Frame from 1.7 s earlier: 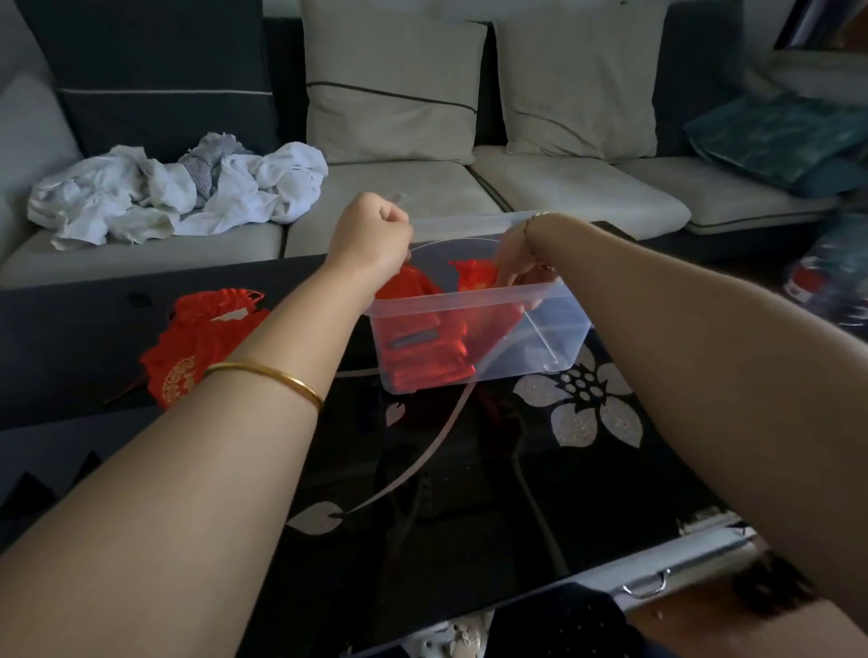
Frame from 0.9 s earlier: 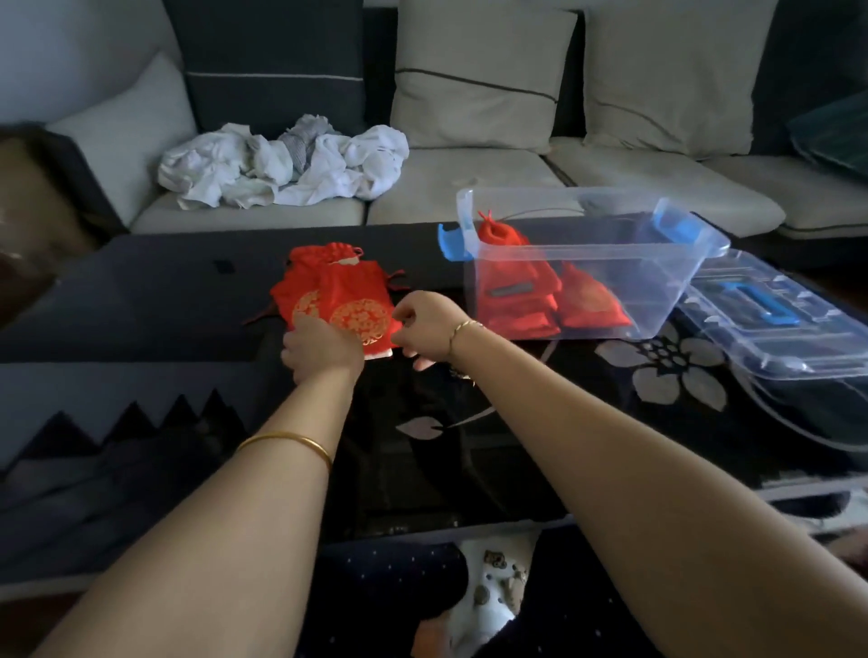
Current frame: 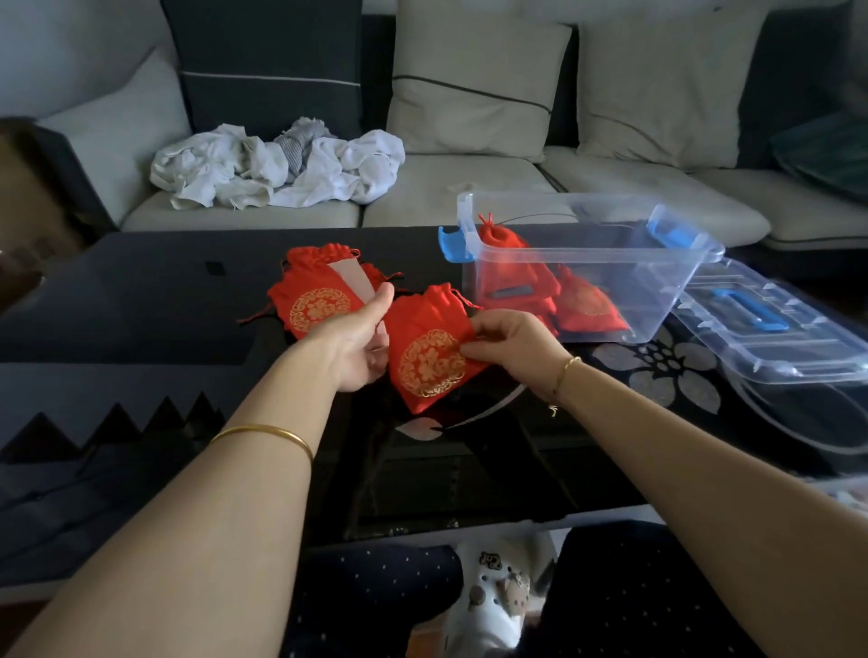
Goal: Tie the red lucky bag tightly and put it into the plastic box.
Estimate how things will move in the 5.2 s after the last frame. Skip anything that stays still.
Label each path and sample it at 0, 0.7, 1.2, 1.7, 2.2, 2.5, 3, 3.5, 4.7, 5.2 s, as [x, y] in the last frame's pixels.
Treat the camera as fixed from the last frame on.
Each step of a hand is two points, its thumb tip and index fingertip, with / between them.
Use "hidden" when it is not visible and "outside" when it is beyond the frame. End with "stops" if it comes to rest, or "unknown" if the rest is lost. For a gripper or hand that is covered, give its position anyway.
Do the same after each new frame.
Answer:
red drawstring lucky bag with gold emblem: [431, 349] [475, 334] [476, 338] [476, 334] [471, 329] [467, 355] [468, 361] [457, 349] [473, 350] [456, 352]
left hand: [398, 284]/[391, 321] [458, 302]/[452, 285] [404, 283]/[418, 287] [392, 270]/[407, 287] [414, 197]/[428, 212] [505, 265]/[509, 260] [493, 247]/[495, 259] [476, 277]/[485, 261] [425, 246]/[451, 285] [456, 238]/[473, 264]
right hand: [463, 354]/[455, 343] [521, 315]/[509, 306] [549, 308]/[546, 306] [565, 288]/[557, 312] [585, 242]/[576, 260] [515, 195]/[501, 233] [498, 235]/[495, 265] [498, 279]/[496, 309] [533, 238]/[533, 265] [554, 249]/[554, 273]

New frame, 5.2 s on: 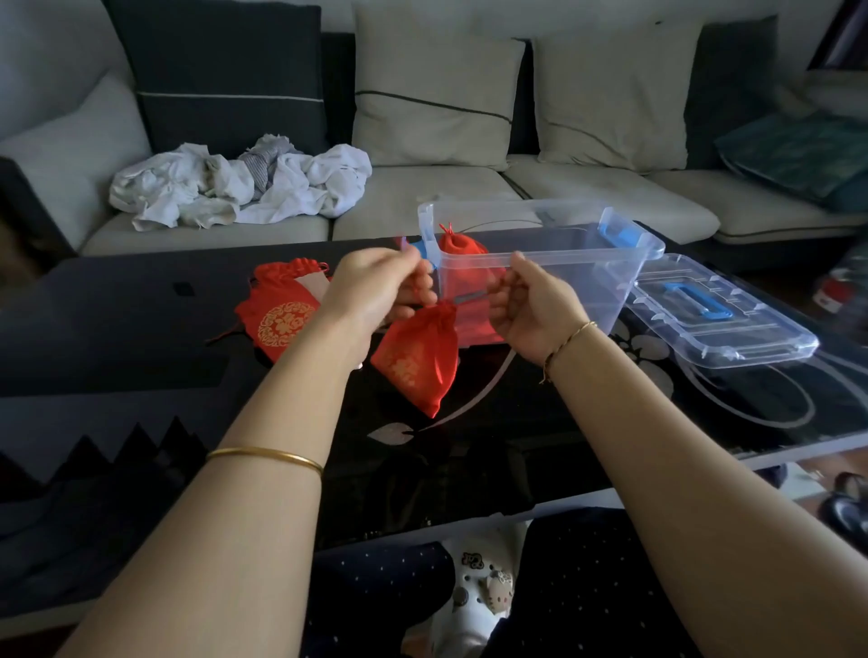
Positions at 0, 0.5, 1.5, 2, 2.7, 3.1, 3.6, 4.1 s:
red drawstring lucky bag with gold emblem: [419, 357] [432, 369] [448, 361] [448, 350] [469, 328] [525, 239] [539, 254] hidden
left hand: [412, 249]/[429, 272] [463, 284]/[455, 298] [423, 263]/[432, 256] [435, 280]/[432, 282] [436, 250]/[445, 261] [460, 208]/[467, 203] [474, 208]/[481, 196] [355, 268]/[350, 252]
right hand: [506, 254]/[506, 276] [470, 239]/[453, 270] [458, 291]/[458, 301] [461, 290]/[461, 296] [474, 337]/[491, 317] [556, 213]/[559, 212] [549, 235]/[564, 244] [459, 219]/[447, 228]

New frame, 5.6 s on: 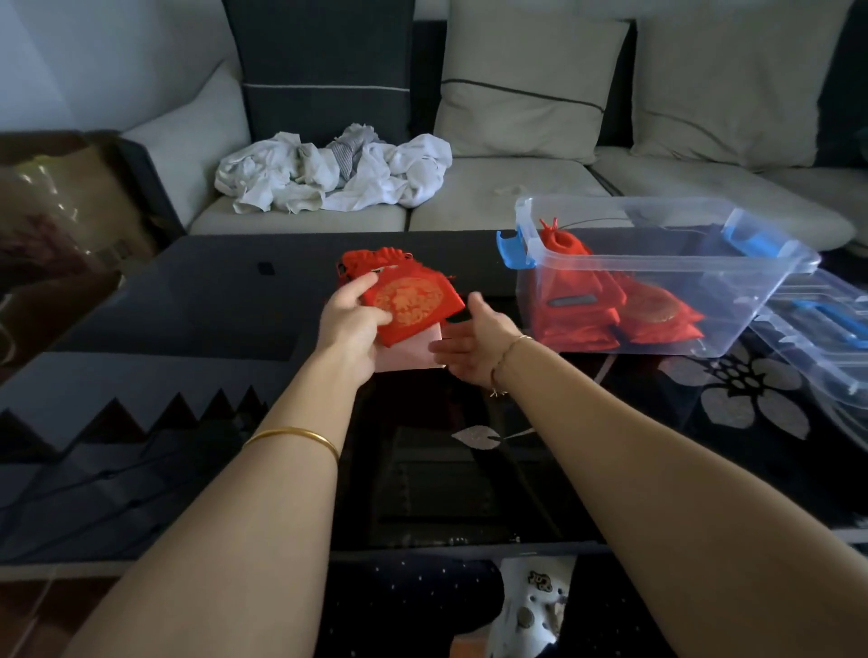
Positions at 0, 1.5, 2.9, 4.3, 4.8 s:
red drawstring lucky bag with gold emblem: [408, 300] [525, 346] [528, 359] [545, 372] [535, 361]
left hand: [389, 318]/[379, 272] [435, 283]/[447, 289] [572, 263]/[572, 273] [550, 259]/[572, 216] [533, 256]/[546, 251]
right hand: [464, 296]/[435, 335] [610, 278]/[614, 320] [589, 205]/[567, 243] [537, 277]/[527, 286] [569, 253]/[550, 283]

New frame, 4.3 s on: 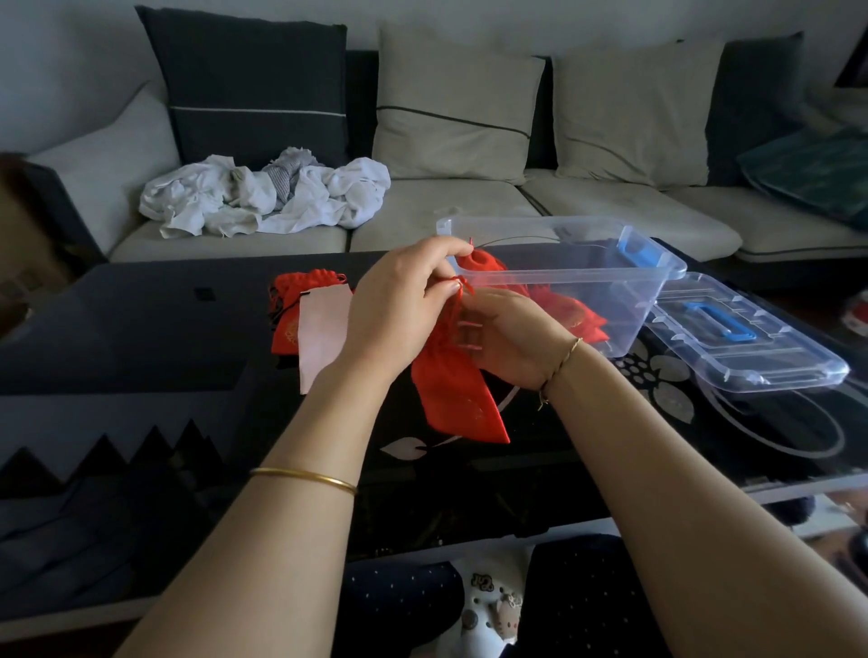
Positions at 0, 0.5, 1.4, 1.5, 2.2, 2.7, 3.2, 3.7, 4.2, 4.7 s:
red drawstring lucky bag with gold emblem: [454, 381] [448, 372] [422, 353] [433, 352] [459, 374] [447, 376] [445, 355] [452, 358] [461, 351] [481, 355]
left hand: [452, 278]/[468, 239] [439, 276]/[450, 271] [367, 261]/[385, 277] [401, 252]/[421, 277] [463, 299]/[465, 316] [439, 295]/[439, 309] [418, 284]/[412, 265] [454, 301]/[457, 293] [447, 304]/[443, 309] [437, 295]/[433, 314]
right hand: [444, 295]/[433, 303] [472, 271]/[457, 300] [500, 284]/[496, 305] [510, 269]/[499, 293] [476, 300]/[465, 299] [445, 320]/[445, 311] [447, 305]/[445, 315] [459, 303]/[459, 309] [457, 310]/[453, 314] [470, 306]/[479, 300]

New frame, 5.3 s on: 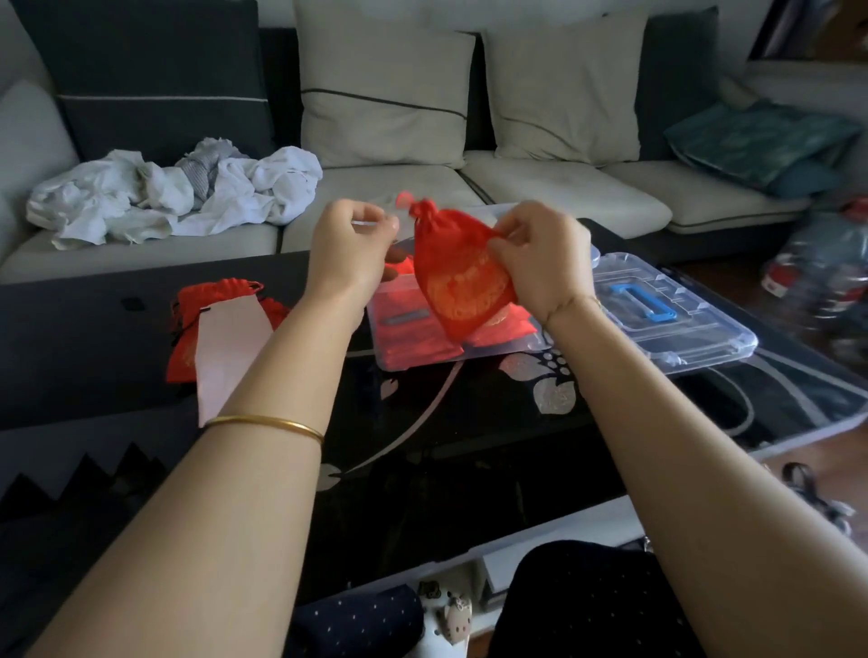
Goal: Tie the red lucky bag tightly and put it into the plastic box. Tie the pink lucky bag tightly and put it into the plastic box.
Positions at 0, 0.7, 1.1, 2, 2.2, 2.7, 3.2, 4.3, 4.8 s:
red drawstring lucky bag with gold emblem: [461, 274] [475, 304] stops
pink satin drawstring bag: [233, 353] [233, 353] [233, 353] [293, 404] [310, 396] [328, 394] [339, 402] [349, 420] [360, 442]
left hand: [386, 216]/[388, 214] [289, 276]/[300, 259] [227, 393]/[188, 388] [254, 343]/[255, 333] [282, 330]/[297, 314] [294, 292]/[298, 290] [248, 300]/[265, 320] [349, 310]/[347, 327] [334, 315]/[334, 320]
right hand: [496, 237]/[490, 233] [479, 219]/[457, 213] [298, 375]/[282, 367] [329, 397]/[317, 408] [385, 320]/[356, 284] [375, 318]/[374, 342] [414, 307]/[428, 324] [366, 275]/[348, 300] [347, 302]/[349, 318]

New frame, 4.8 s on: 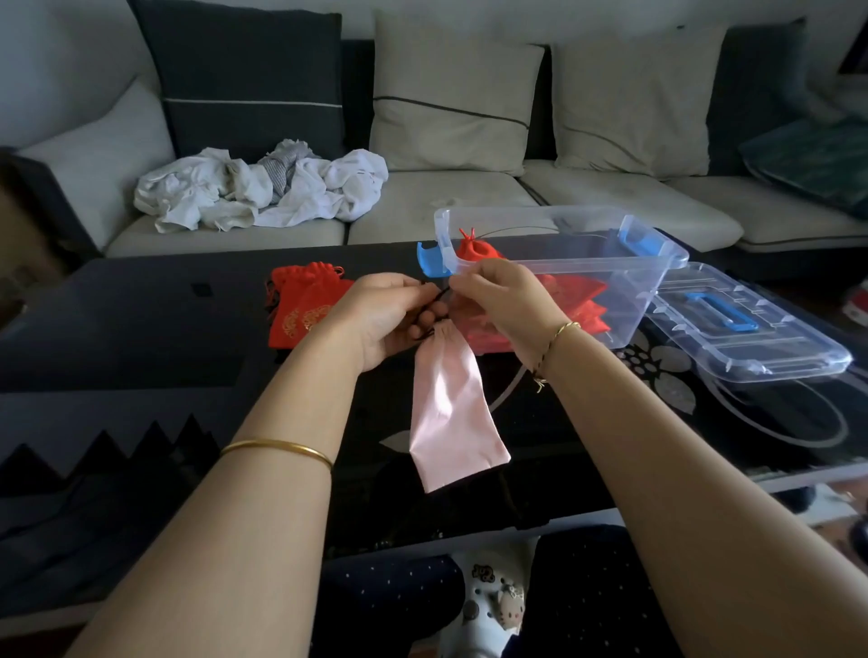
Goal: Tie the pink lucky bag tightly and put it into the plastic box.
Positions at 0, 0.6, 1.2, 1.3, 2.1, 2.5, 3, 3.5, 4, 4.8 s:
pink satin drawstring bag: [453, 410] [466, 410] [458, 403] [462, 403] [448, 355] [412, 369] [489, 382] [477, 371] [462, 375] [454, 381]
left hand: [436, 292]/[439, 295] [423, 300]/[438, 287] [433, 285]/[443, 278] [439, 284]/[448, 277] [410, 268]/[409, 275] [420, 262]/[426, 265] [465, 315]/[469, 326] [451, 299]/[456, 305] [433, 297]/[441, 297] [457, 282]/[465, 274]
right hand: [451, 281]/[451, 295] [423, 330]/[428, 305] [444, 299]/[436, 304] [446, 302]/[444, 304] [497, 268]/[503, 275] [499, 285]/[489, 290] [463, 257]/[458, 280] [468, 302]/[455, 299] [440, 306]/[445, 295] [456, 288]/[468, 309]

